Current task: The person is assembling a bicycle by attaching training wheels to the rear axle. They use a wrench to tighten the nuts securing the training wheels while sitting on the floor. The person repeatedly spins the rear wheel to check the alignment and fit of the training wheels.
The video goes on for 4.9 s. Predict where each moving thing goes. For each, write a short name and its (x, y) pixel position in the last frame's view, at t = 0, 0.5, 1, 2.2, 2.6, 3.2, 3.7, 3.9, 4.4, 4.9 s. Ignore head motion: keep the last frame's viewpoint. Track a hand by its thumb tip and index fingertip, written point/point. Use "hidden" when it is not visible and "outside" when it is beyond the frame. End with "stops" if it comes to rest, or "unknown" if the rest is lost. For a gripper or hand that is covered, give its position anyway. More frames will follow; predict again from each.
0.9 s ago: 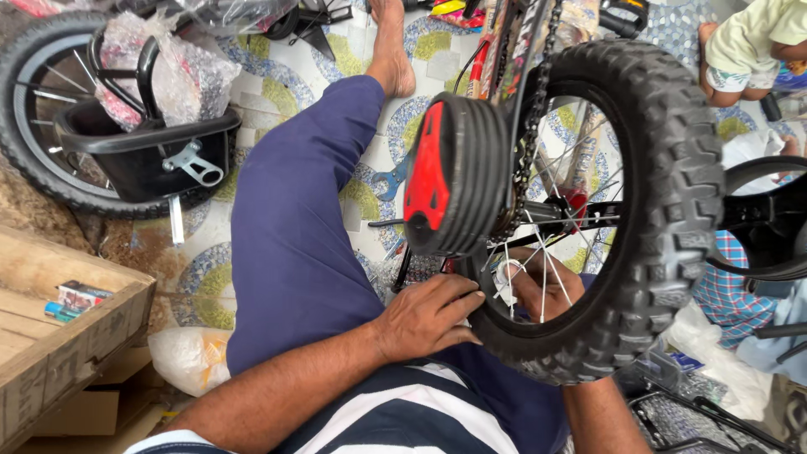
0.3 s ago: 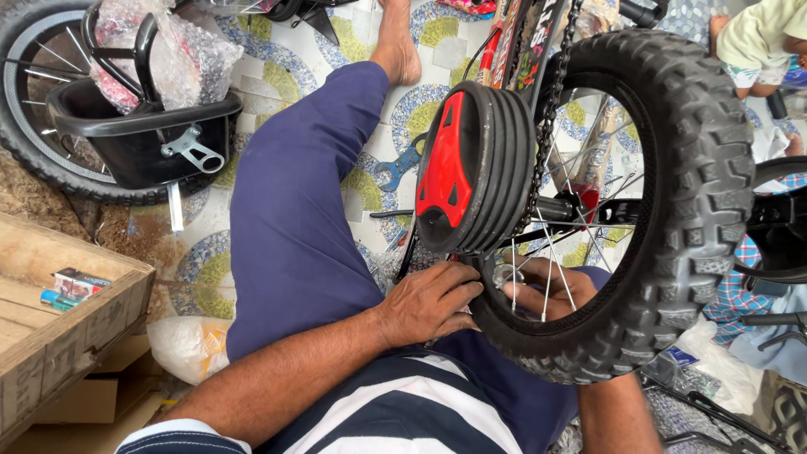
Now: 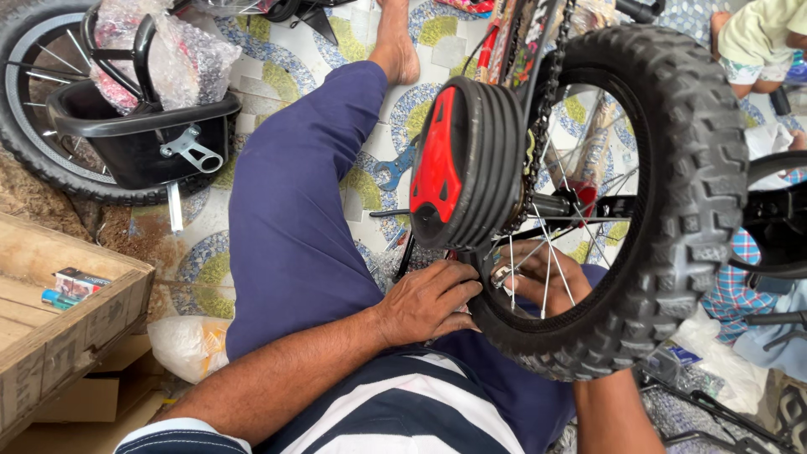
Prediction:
child's bicycle with training wheels: (561, 204) (559, 206) (565, 206) (557, 207) (555, 207) (559, 205) (550, 204) (541, 199) (543, 200) (532, 198)
small round silver spoke wrench: (502, 276) (509, 280) hidden hidden hidden (499, 261) (511, 247) (527, 277) (582, 382) (706, 356)
left hand: (474, 330)/(478, 286) (473, 329)/(477, 285) (473, 330)/(478, 284) (482, 345)/(496, 298) (481, 345)/(493, 298) (481, 346)/(494, 296) (469, 252)/(458, 200) (469, 249)/(453, 194) (473, 245)/(454, 204) (470, 245)/(451, 206)
right hand: (507, 282)/(504, 256) (511, 283)/(519, 258) (508, 282)/(513, 262) (497, 265)/(511, 253) (493, 271)/(510, 256) (497, 260)/(500, 247) (522, 246)/(528, 239) (589, 263)/(570, 254) (523, 352)/(566, 332) (656, 343)/(673, 289)

